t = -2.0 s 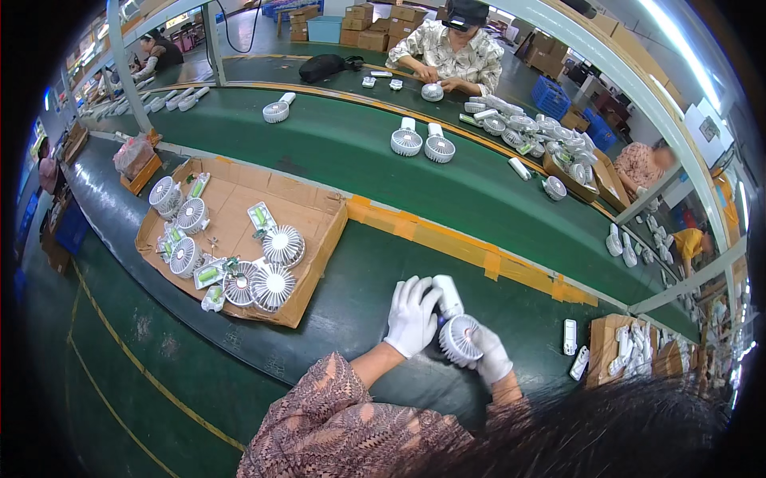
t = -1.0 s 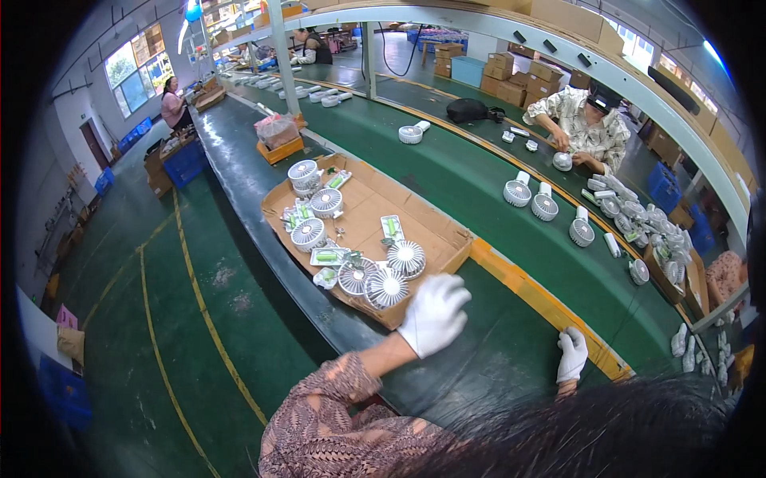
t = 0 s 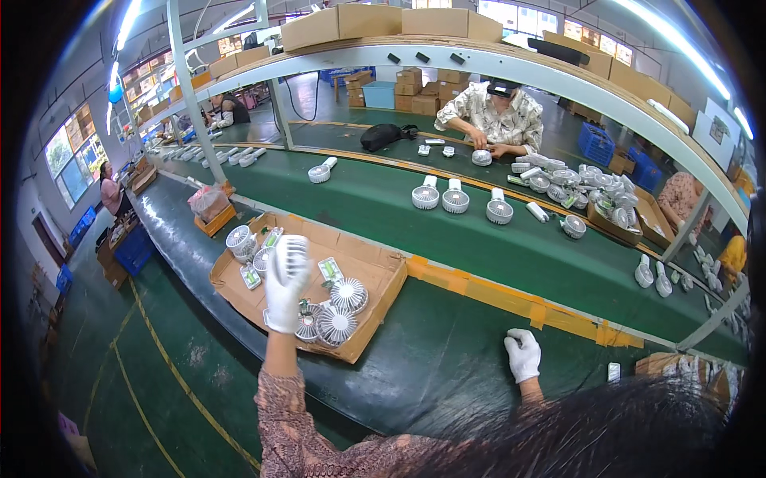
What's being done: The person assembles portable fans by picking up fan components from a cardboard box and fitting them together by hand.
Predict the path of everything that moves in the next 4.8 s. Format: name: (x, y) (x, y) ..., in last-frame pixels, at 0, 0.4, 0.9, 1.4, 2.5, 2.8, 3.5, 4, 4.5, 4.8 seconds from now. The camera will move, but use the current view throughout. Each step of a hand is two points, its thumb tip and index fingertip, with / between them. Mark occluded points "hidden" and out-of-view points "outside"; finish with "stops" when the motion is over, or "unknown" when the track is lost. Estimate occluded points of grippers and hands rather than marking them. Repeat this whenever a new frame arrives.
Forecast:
white handheld fan: (291, 255) (476, 379) (499, 347) (497, 337) (496, 343) (501, 341) (493, 342) (481, 335) stops
left hand: (309, 266)/(287, 242) (460, 406)/(487, 362) (484, 355)/(494, 351) (475, 352)/(493, 361) (492, 356)/(495, 354) (493, 364)/(499, 358) (491, 355)/(494, 362) (477, 350)/(488, 352) stops
right hand: (508, 340)/(511, 334) (506, 356)/(515, 326) (525, 349)/(493, 326) (499, 348)/(525, 314) (501, 348)/(509, 325) (512, 335)/(510, 321) (505, 339)/(500, 331) (494, 368)/(493, 345) (492, 362)/(486, 355) (490, 364)/(486, 357)

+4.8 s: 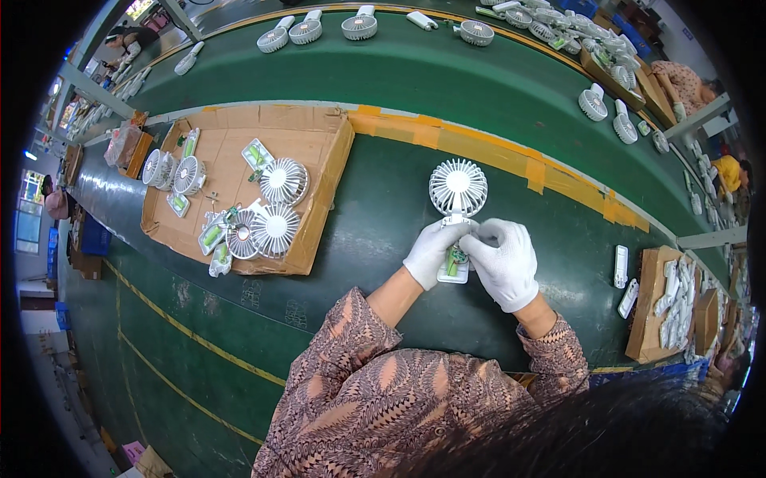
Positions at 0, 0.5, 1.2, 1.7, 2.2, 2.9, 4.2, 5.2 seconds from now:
white handheld fan: (457, 206) (463, 201) (469, 214) (477, 219) (478, 219) (438, 219) (369, 230) (426, 242)
white plastic handle cover: (620, 266) (620, 266) (620, 266) (620, 266) (594, 248) (539, 214) (466, 238) (469, 243)
left hand: (464, 225)/(473, 224) (466, 232)/(475, 228) (456, 214)/(476, 230) (456, 211)/(476, 222) (458, 216)/(469, 224) (446, 210)/(458, 219) (450, 209)/(476, 211) (476, 234)/(477, 224)
right hand: (476, 251)/(471, 241) (481, 240)/(476, 227) (479, 236)/(469, 222) (471, 239)/(467, 226) (606, 247)/(626, 234) (543, 214)/(566, 189) (464, 252)/(477, 234) (471, 255)/(468, 245)

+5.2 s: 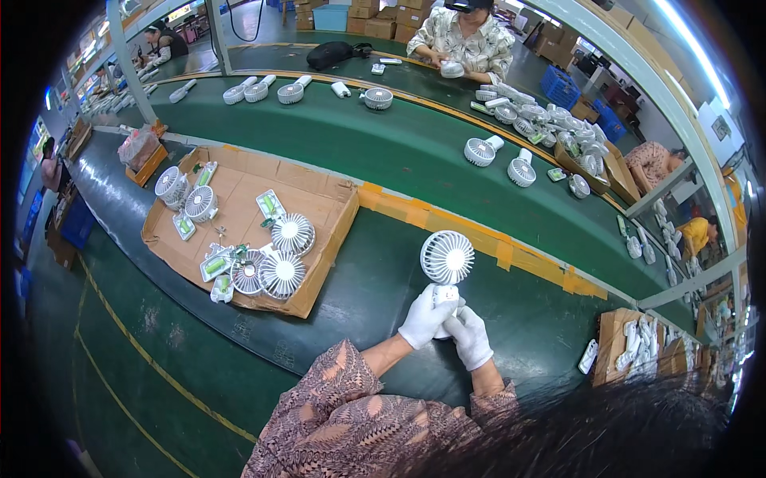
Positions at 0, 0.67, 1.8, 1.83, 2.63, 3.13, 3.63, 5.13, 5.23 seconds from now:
white handheld fan: (446, 272) (449, 302) (337, 114) stops
white handheld fan: (199, 206) (199, 206) (200, 201) (203, 199) (204, 215) (187, 215) (208, 161) (477, 294) (472, 298)
white plastic handle cover: (446, 307) (440, 258) hidden hidden hidden hidden hidden hidden hidden
left hand: (452, 301)/(453, 294) (422, 295)/(429, 274) (223, 212)/(202, 199) (225, 210)/(206, 198) (245, 187)/(230, 180) (207, 215)/(192, 204) (209, 178)/(213, 172) (469, 328)/(476, 319) (469, 323)/(473, 320)
right hand: (447, 319)/(443, 311) (469, 300)/(461, 295) (460, 267)/(460, 253) (463, 268)/(463, 254) (445, 287)/(444, 274) (421, 322)/(438, 277) (421, 325)/(434, 281) (489, 287)/(480, 269) (484, 289)/(474, 274)

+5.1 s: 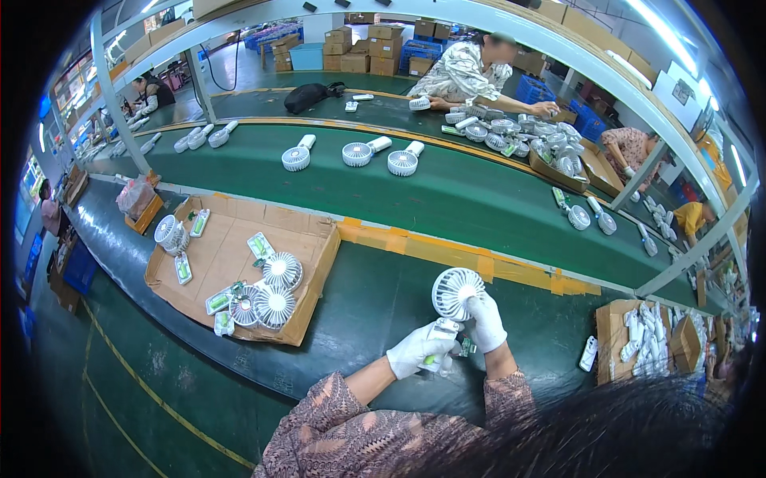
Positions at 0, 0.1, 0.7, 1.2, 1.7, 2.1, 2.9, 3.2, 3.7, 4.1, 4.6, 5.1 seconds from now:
white handheld fan: (454, 306) (450, 311) (413, 301) (422, 302) (421, 303) (420, 304) (421, 302) stops
left hand: (452, 340)/(459, 331) (451, 335)/(458, 333) (410, 303)/(426, 313) (421, 311)/(432, 317) (420, 310)/(431, 316) (416, 304)/(429, 317) (411, 300)/(433, 317) (410, 299)/(433, 317) (418, 306)/(428, 314) stops
right hand: (467, 298)/(458, 283) (464, 301)/(453, 289) (440, 325)/(439, 306) (433, 330)/(423, 317) (427, 335)/(417, 325) (432, 327)/(424, 312) (426, 325)/(421, 319) (427, 324)/(419, 317) (441, 321)/(434, 312) (440, 325)/(430, 316) (436, 330)/(426, 328) (441, 323)/(431, 315)

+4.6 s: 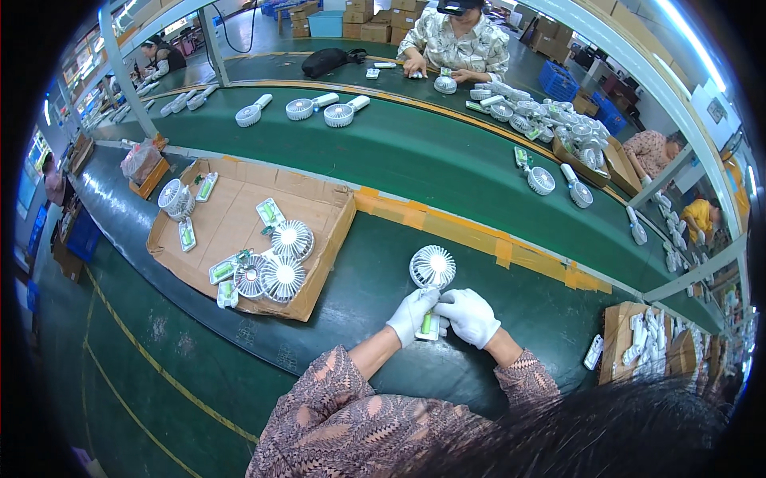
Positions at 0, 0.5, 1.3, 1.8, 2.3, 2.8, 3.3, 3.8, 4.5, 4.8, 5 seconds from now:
white handheld fan: (431, 282) (417, 281) (417, 280) (422, 278) (443, 280) (424, 273) (397, 271) (388, 274) (374, 278) (367, 280) (365, 278)
white plastic handle cover: (594, 351) (594, 351) (594, 351) (594, 351) (594, 351) (593, 344) (484, 299) (427, 296) (425, 300) (424, 299) (430, 307)
left hand: (434, 288)/(441, 295) (431, 284)/(441, 293) (429, 285)/(437, 294) (429, 286)/(443, 299) (426, 289)/(434, 296) (427, 283)/(435, 288) (413, 273)/(422, 281) (404, 268)/(434, 271) (430, 283)/(438, 281) (432, 285)/(437, 283) (437, 289)/(441, 283)
right hand: (449, 313)/(439, 310) (454, 306)/(445, 297) (486, 307)/(485, 297) (439, 302)/(441, 298) (472, 301)/(478, 293) (587, 343)/(598, 337) (485, 315)/(498, 290) (434, 308)/(444, 288) (428, 310)/(438, 290) (426, 315)/(435, 296) (452, 306)/(455, 298)

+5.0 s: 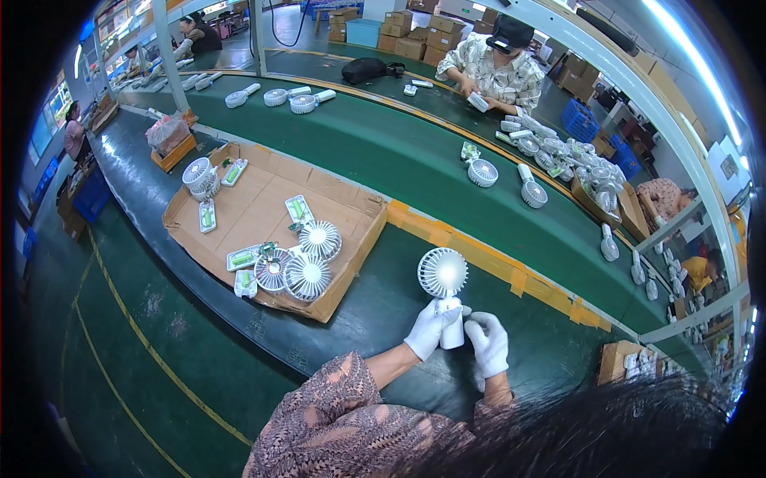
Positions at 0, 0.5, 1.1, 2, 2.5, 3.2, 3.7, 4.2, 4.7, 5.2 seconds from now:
white handheld fan: (445, 287) (459, 289) (465, 290) (543, 267) (510, 162) stops
white handheld fan: (316, 235) (316, 235) (316, 235) (316, 235) (316, 235) (316, 232) (306, 228) (450, 270) (493, 309) (515, 312)
white plastic handle cover: (451, 323) (454, 322) (452, 321) (532, 243) hidden hidden hidden hidden hidden hidden
left hand: (455, 307)/(458, 302) (461, 314)/(461, 305) (458, 317)/(458, 304) (451, 321)/(454, 298) (453, 322)/(454, 300) (299, 211)/(306, 198) (284, 200)/(281, 194) (433, 247)/(439, 235) (459, 312)/(464, 311) (468, 341)/(483, 364)
right hand: (467, 325)/(470, 317) (451, 333)/(450, 327) (449, 330)/(447, 327) (534, 280)/(530, 272) (539, 274)/(542, 267) (531, 281)/(532, 275) (523, 283)/(524, 277) (479, 318)/(461, 292) (526, 316)/(496, 297) (543, 318)/(515, 295)

